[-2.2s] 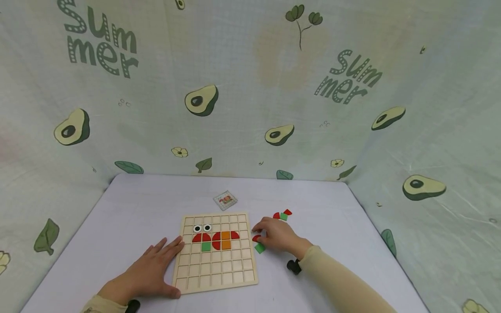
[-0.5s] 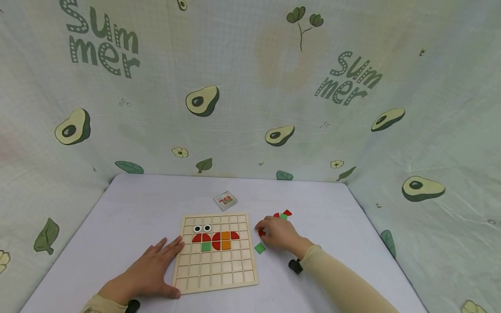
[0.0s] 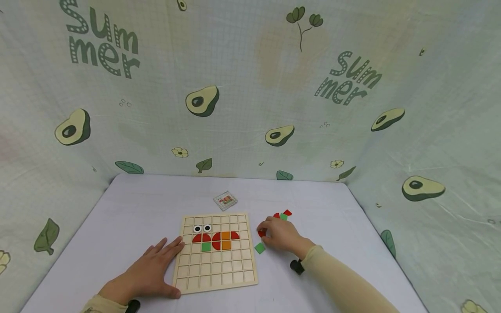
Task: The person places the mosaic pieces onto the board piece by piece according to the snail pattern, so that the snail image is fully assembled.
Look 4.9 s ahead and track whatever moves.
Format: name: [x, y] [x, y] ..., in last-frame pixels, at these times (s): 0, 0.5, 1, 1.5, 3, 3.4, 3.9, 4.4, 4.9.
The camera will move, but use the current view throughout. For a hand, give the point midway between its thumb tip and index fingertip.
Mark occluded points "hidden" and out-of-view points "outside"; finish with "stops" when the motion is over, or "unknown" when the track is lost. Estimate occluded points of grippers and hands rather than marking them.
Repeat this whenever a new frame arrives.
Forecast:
red quarter-circle tile: [262, 232] [262, 232] [262, 233] [262, 234] [266, 235] [269, 236] stops
right hand: [262, 238] [262, 239] [261, 239] [261, 240] [269, 236] [272, 238] [272, 243] stops

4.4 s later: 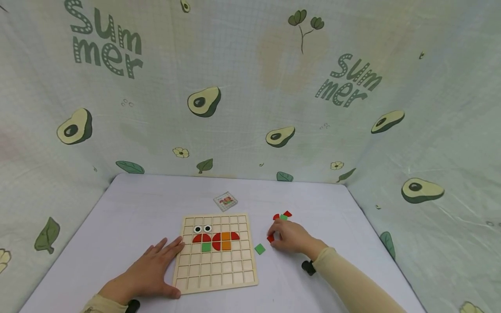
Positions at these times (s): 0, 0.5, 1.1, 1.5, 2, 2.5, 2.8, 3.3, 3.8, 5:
red quarter-circle tile: [271, 238] [271, 238] [270, 237] [270, 238] [259, 235] [238, 242] [236, 243] stops
right hand: [271, 244] [271, 244] [270, 244] [270, 244] [258, 241] [238, 248] [236, 247] [236, 246] [261, 239] [284, 226]

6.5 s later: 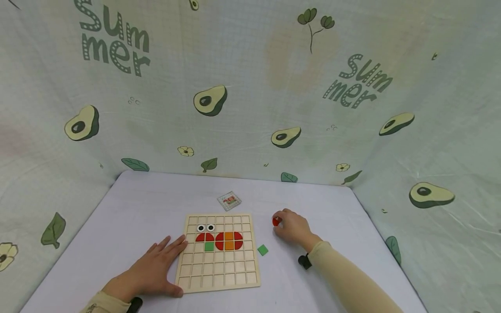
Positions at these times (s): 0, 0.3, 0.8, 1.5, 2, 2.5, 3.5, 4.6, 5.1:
red quarter-circle tile: [276, 221] [276, 221] [277, 225] [252, 233] [226, 245] [210, 256] stops
right hand: [277, 227] [276, 228] [278, 230] [252, 238] [223, 249] [207, 261] [239, 248] [267, 257] [267, 256]

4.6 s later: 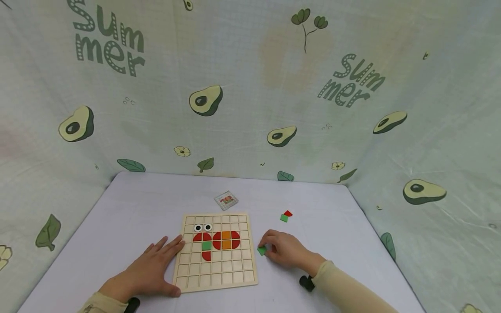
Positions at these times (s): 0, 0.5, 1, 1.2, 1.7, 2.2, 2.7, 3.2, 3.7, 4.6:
green square tile: [262, 250] [263, 251] [265, 249] [266, 249] [267, 250] [266, 250] [262, 246] [229, 248] [216, 255] [216, 255]
right hand: [264, 255] [264, 254] [266, 254] [267, 254] [267, 254] [267, 254] [263, 250] [230, 253] [217, 261] [233, 250]

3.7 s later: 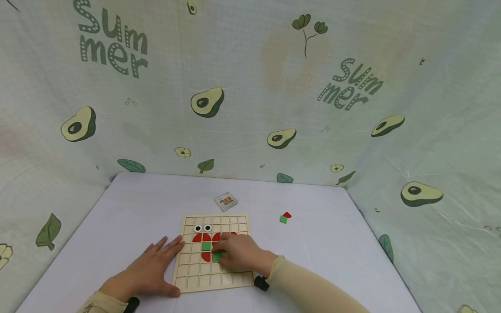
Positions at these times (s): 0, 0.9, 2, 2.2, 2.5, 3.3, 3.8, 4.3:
right hand: [216, 261] [233, 250] [285, 226] [285, 225] [285, 226] [285, 229] stops

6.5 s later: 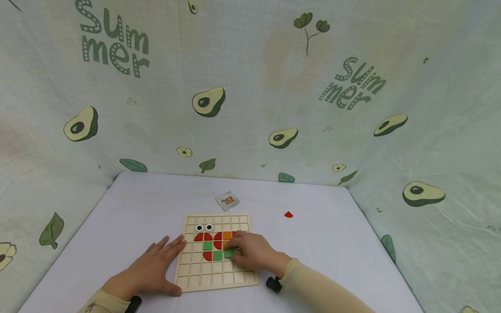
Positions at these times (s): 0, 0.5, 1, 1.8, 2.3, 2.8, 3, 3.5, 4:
red quarter-circle tile: [289, 215] [289, 215] [289, 215] [289, 214] [288, 214] [280, 225] [278, 228] [278, 233] [278, 233]
right hand: [230, 256] [228, 257] [236, 255] [292, 226] [292, 222] [284, 231] [281, 232] [279, 239] [277, 241]

